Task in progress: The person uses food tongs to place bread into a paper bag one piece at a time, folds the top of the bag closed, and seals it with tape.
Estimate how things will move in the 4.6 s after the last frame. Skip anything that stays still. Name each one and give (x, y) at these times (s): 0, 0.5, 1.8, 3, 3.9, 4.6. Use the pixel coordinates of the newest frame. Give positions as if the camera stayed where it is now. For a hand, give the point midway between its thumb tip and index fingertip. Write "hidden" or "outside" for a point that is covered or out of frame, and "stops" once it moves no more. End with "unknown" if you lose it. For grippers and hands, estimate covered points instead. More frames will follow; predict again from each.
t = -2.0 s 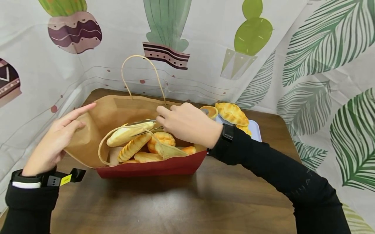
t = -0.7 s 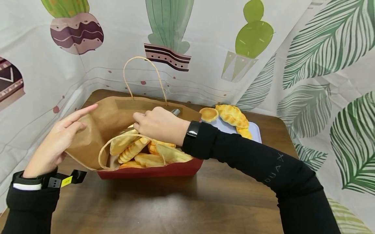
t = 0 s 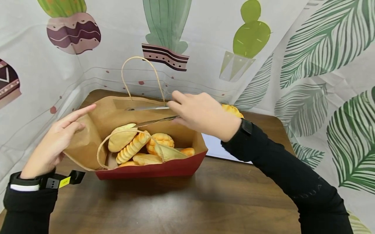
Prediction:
metal food tongs: (163, 114) (210, 111) (227, 121) (220, 125) (230, 116) (217, 125)
small round ridged bread: (207, 114) (207, 114) (207, 114) (207, 114) (209, 97) (179, 112)
right hand: (172, 116) (214, 115) (230, 128) (223, 132) (234, 127) (227, 133)

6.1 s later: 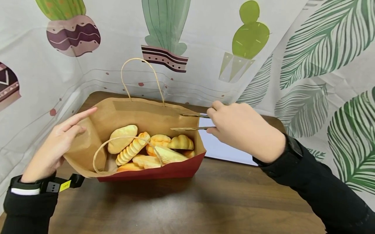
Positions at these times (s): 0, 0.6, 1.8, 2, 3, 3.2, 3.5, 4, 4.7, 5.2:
metal food tongs: (202, 122) (239, 116) (244, 129) (245, 129) (246, 124) (247, 125) (253, 130) (268, 133) (214, 133) (173, 132)
large braided bread loaf: (231, 116) (231, 116) (231, 116) (230, 114) (229, 111) (229, 112) (227, 112) (225, 101) (165, 115) (125, 136)
right hand: (211, 126) (248, 124) (250, 137) (250, 136) (251, 132) (254, 136) (258, 140) (273, 145) (230, 144) (190, 140)

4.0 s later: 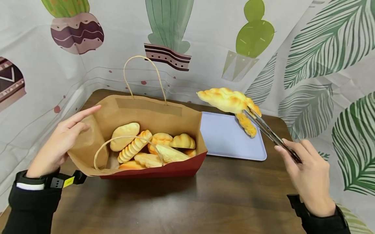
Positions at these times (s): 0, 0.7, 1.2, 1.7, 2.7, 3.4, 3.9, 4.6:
metal food tongs: (271, 133) (216, 133) (175, 131) (173, 137) (199, 118) (249, 116) (249, 128) (249, 127)
large braided bread loaf: (227, 101) (166, 114) (127, 135) (136, 149) (137, 165) stops
long twisted breadstick: (246, 124) (246, 124) (246, 124) (246, 124) (246, 124) (246, 124) (246, 124) (243, 117)
right hand: (276, 145) (232, 144) (192, 139) (187, 141) (210, 123) (256, 123) (254, 132) (254, 132)

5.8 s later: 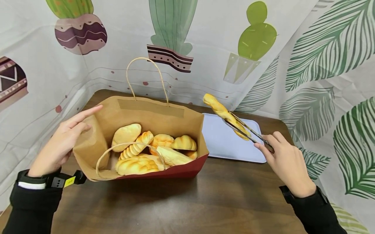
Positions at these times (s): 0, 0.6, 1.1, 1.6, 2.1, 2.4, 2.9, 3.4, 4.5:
metal food tongs: (249, 131) (221, 128) (167, 132) (143, 133) (146, 138) (154, 132) (195, 114) (243, 117) (277, 141)
long twisted breadstick: (226, 116) (180, 111) (141, 139) (134, 142) (137, 146) (139, 150) stops
right hand: (255, 141) (231, 135) (184, 131) (155, 130) (162, 134) (167, 132) (202, 117) (248, 123) (281, 149)

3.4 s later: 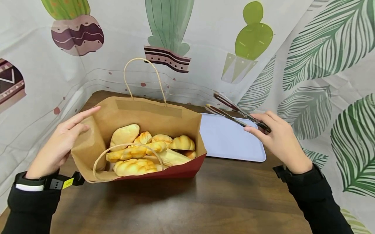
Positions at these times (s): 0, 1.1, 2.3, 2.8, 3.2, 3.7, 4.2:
metal food tongs: (240, 116) (275, 140) (278, 153) stops
red paper bag: (140, 139) (140, 139) (140, 139) (140, 139) (140, 139) (137, 126) (138, 109)
pale oval bread: (124, 135) (124, 135) (124, 135) (124, 135) (125, 137) (124, 123) (128, 103)
small round ridged bread: (183, 143) (183, 143) (183, 143) (183, 143) (184, 144) (180, 131) (175, 110)
large braided bread loaf: (137, 167) (137, 167) (137, 167) (137, 167) (137, 164) (137, 143) hidden
long twisted breadstick: (137, 151) (137, 151) (137, 151) (137, 151) (137, 151) (134, 134) (144, 109)
left hand: (93, 114) (94, 114) (73, 112) unknown
right hand: (245, 123) (279, 148) (241, 146) (191, 169) (187, 169) (183, 155) (182, 138)

